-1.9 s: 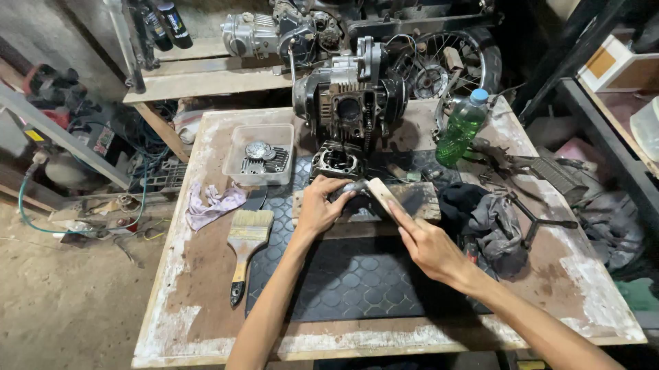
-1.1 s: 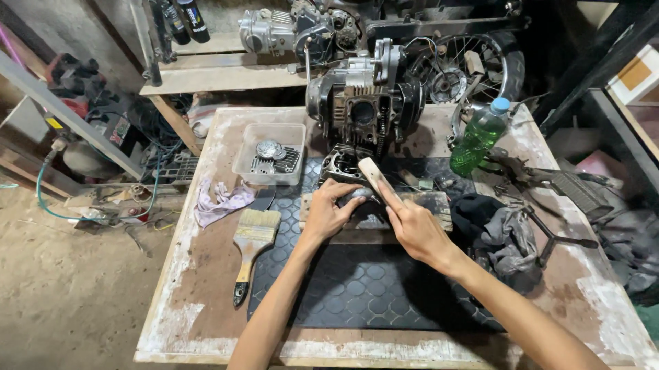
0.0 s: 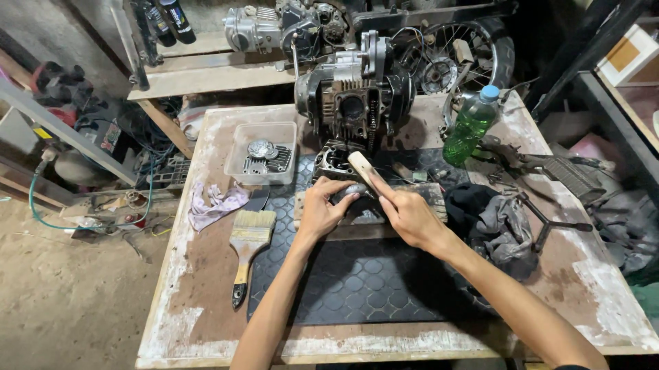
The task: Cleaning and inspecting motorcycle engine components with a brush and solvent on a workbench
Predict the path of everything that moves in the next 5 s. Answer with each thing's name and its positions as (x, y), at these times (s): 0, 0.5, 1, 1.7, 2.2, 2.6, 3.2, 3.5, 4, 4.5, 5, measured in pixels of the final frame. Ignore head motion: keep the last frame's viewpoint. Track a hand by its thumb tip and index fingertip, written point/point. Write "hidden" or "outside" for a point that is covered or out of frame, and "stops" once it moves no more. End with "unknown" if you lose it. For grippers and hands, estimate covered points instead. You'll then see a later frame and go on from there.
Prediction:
wooden-handled wire brush: (382, 188) (406, 217) (382, 188) (391, 202) (402, 189) (387, 202) (398, 214) (396, 211) (371, 183) (394, 210) (371, 189)
right hand: (377, 198)/(366, 175) (404, 229)/(394, 207) (381, 190)/(368, 172) (389, 209)/(378, 188) (398, 191)/(387, 168) (382, 211)/(372, 189) (397, 228)/(387, 204) (395, 226)/(385, 202) (366, 189)/(357, 168) (390, 223)/(381, 201) (366, 199)/(357, 171)

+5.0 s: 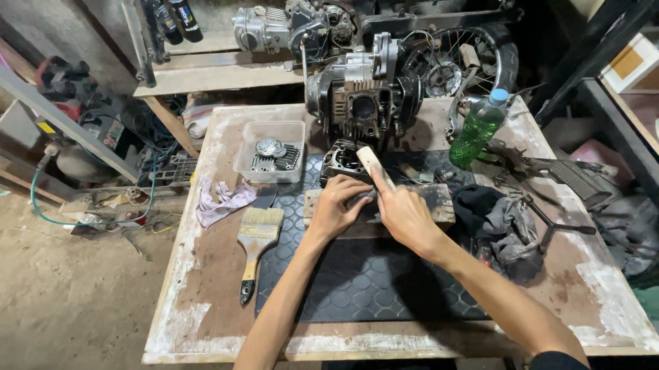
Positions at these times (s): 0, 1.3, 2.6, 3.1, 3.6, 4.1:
wooden-handled wire brush: (385, 186) (413, 197) (402, 202) (410, 193) (393, 190) (414, 213)
right hand: (381, 196)/(372, 169) (413, 209)/(406, 178) (390, 209)/(387, 193) (399, 191)/(389, 172) (380, 191)/(376, 176) (407, 222)/(397, 199)

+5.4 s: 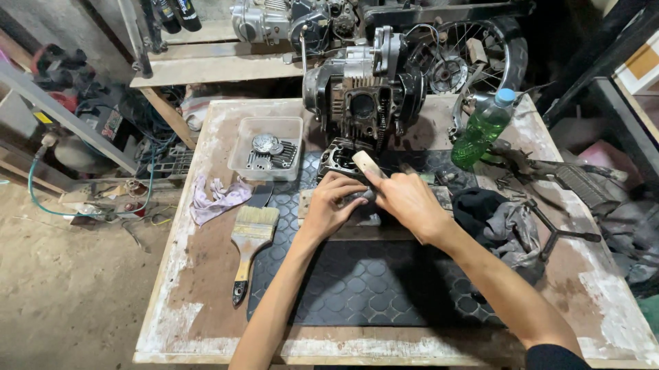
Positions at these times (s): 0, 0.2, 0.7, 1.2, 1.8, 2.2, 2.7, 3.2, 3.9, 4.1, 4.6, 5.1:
wooden-handled wire brush: (388, 191) (388, 187) (424, 223) (403, 191) (397, 198) (406, 215) (401, 192) (420, 214) (411, 200) (410, 216) (406, 190) (396, 196)
curved metal intake pipe: (361, 195) (364, 195) (375, 194) (375, 194) (369, 194) (370, 196) (373, 194) (373, 196) (375, 196) (372, 195) stops
right hand: (374, 195)/(369, 181) (378, 185)/(371, 172) (412, 223)/(403, 200) (391, 188)/(385, 171) (381, 198)/(380, 188) (390, 220)/(392, 206) (386, 194)/(380, 180) (410, 216)/(397, 194) (400, 199)/(390, 182) (392, 218)/(394, 207) (394, 186)/(385, 165) (381, 199)/(380, 185)

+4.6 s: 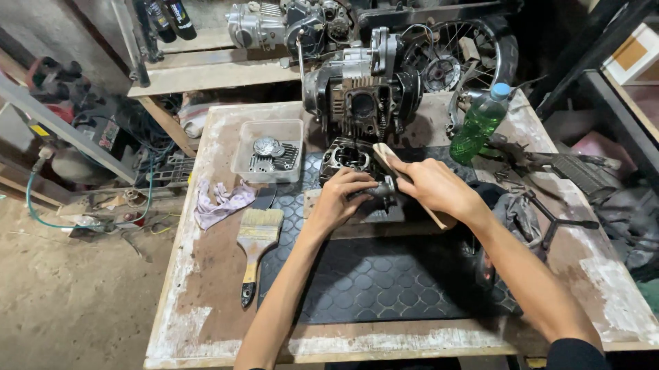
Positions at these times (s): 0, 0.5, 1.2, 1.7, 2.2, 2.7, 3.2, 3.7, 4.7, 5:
wooden-handled wire brush: (410, 185) (400, 191) (409, 208) (424, 191) (403, 188) (418, 210) (421, 213) (421, 215) (440, 202) (430, 205)
left hand: (371, 196)/(376, 186) (372, 194)/(376, 185) (371, 192)/(376, 183) (373, 192)/(377, 183) (371, 192)/(377, 183) (363, 194)/(379, 183) (369, 188)/(369, 185) (362, 194)/(367, 186) (384, 187)/(384, 175) (381, 190)/(379, 178)
right hand: (398, 182)/(388, 162) (386, 195)/(384, 181) (401, 212)/(393, 185) (416, 191)/(404, 167) (388, 185)/(382, 166) (405, 206)/(395, 182) (412, 213)/(399, 186) (413, 215)/(401, 187) (431, 203)/(425, 173) (420, 205)/(413, 175)

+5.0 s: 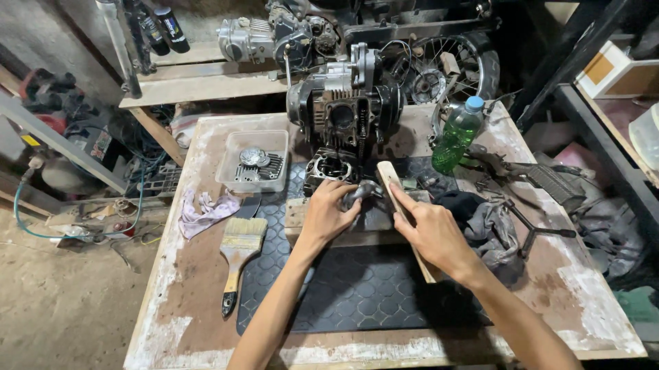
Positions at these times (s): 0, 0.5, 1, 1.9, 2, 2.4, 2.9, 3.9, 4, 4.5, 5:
wooden-handled wire brush: (406, 217) (378, 211) (405, 222) (391, 223) (389, 212) (406, 205) (391, 218) (404, 204) (412, 204) (421, 218) (407, 203)
curved metal intake pipe: (359, 191) (354, 195) (364, 193) (368, 199) stops
left hand: (361, 202)/(358, 190) (361, 201)/(356, 189) (367, 202)/(363, 190) (372, 206)/(367, 196) (373, 208)/(368, 197) (374, 207)/(369, 195) (372, 205)/(367, 196) (373, 207)/(367, 197) (372, 207)/(367, 196) (373, 210)/(377, 196) (374, 211)/(377, 198)
right hand: (395, 216)/(389, 187) (366, 206)/(365, 179) (393, 220)/(392, 186) (381, 221)/(381, 190) (378, 206)/(378, 179) (399, 203)/(397, 173) (379, 215)/(378, 186) (392, 201)/(383, 177) (403, 204)/(393, 176) (412, 221)/(404, 195) (405, 215)/(390, 192)

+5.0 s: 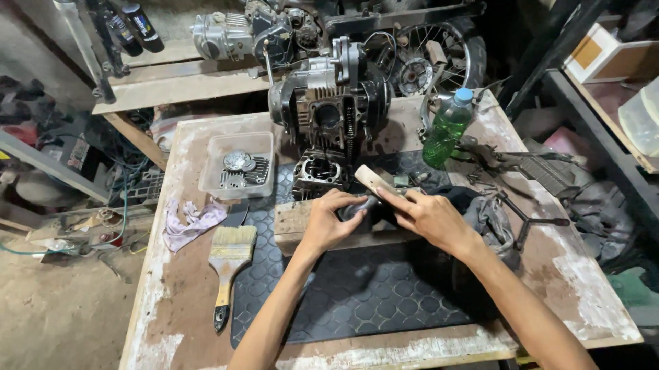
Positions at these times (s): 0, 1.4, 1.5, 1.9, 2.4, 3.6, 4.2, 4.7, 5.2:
wooden-handled wire brush: (398, 202) (410, 207) (422, 212) (423, 217) (409, 204) (408, 202) (400, 208) (411, 214) (389, 219)
left hand: (365, 213)/(367, 200) (363, 210)/(365, 198) (363, 210)/(366, 198) (363, 211)/(366, 199) (363, 210)/(364, 197) (358, 211)/(356, 193) (354, 212)/(351, 194) (346, 199)/(347, 178) (348, 205)/(342, 187)
right hand: (397, 215)/(381, 193) (408, 219)/(391, 199) (419, 228)/(403, 207) (420, 229)/(405, 208) (404, 218)/(388, 198) (400, 206)/(387, 182) (392, 215)/(379, 191) (400, 218)/(388, 191) (372, 217)/(365, 199)

